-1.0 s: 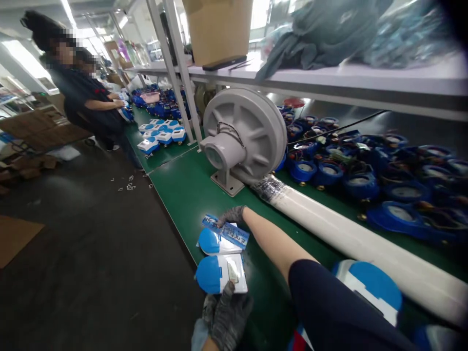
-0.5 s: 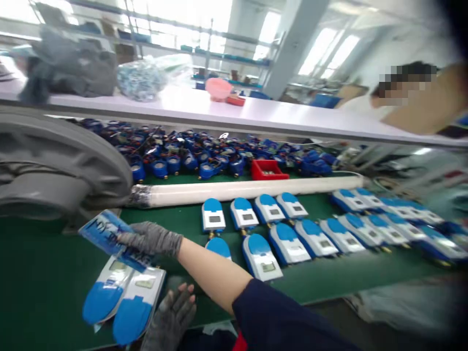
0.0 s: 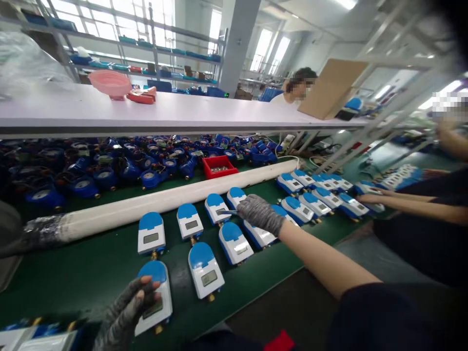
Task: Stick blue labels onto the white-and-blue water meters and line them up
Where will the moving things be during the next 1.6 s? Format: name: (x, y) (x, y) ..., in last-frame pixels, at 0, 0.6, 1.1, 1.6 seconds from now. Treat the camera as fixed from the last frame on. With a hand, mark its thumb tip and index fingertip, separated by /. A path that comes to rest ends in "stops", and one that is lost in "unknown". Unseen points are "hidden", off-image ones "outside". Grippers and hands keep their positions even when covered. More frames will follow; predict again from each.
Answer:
blue label card: (228, 212) (226, 214) (249, 209) (248, 205)
left hand: (142, 294)/(146, 279) (217, 219)/(211, 219) (220, 208)/(213, 209) (219, 205)/(213, 209)
right hand: (239, 212)/(241, 213) (227, 215)/(225, 216) (256, 207)/(255, 208) (253, 205)/(252, 205)

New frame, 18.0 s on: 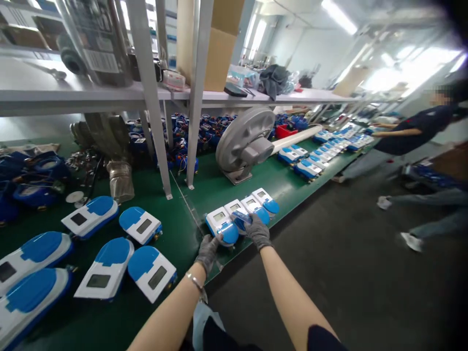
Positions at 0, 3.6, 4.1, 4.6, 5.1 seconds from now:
blue label card: (242, 217) hidden outside outside outside
white-and-blue water meter: (238, 214) outside outside outside outside
white-and-blue water meter: (222, 226) outside stops
white-and-blue water meter: (255, 208) (183, 299) outside outside outside
white-and-blue water meter: (266, 201) (222, 251) outside outside outside
left hand: (223, 234)/(217, 233) (173, 329)/(169, 289) unknown
right hand: (241, 221)/(242, 218) (203, 274)/(195, 242) outside outside outside

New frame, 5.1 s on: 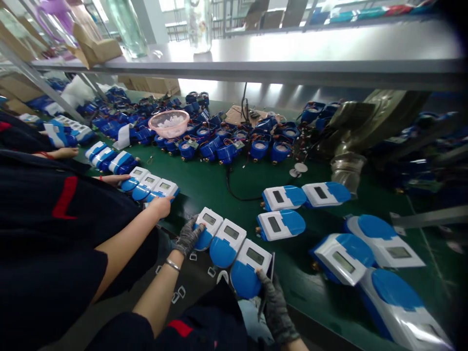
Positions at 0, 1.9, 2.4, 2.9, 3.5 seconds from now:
blue label card: (272, 267) (445, 263) (459, 285) outside outside
white-and-blue water meter: (342, 257) (348, 252) (356, 226) stops
white-and-blue water meter: (384, 241) (399, 243) (408, 234) (417, 225) (417, 225)
white-and-blue water meter: (402, 310) (402, 310) (402, 310) (402, 310) outside
left hand: (204, 223)/(203, 218) (343, 257)/(319, 246) (351, 232)/(330, 225) (383, 270)/(345, 257) outside/(460, 288)
right hand: (259, 268)/(262, 257) (443, 252)/(420, 251) unknown

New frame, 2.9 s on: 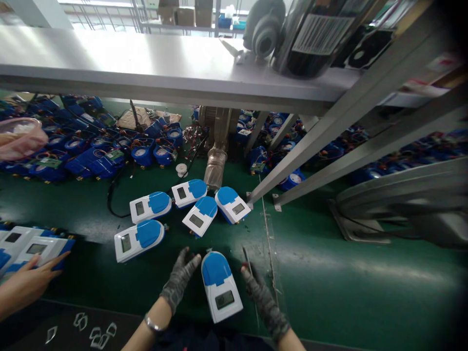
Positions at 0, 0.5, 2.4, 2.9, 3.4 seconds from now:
blue label card: (247, 261) (277, 248) hidden outside outside
white-and-blue water meter: (221, 285) (259, 252) hidden hidden hidden
left hand: (201, 253)/(194, 246) (265, 256)/(256, 243) unknown
right hand: (243, 266)/(243, 260) (272, 254)/(271, 249) unknown

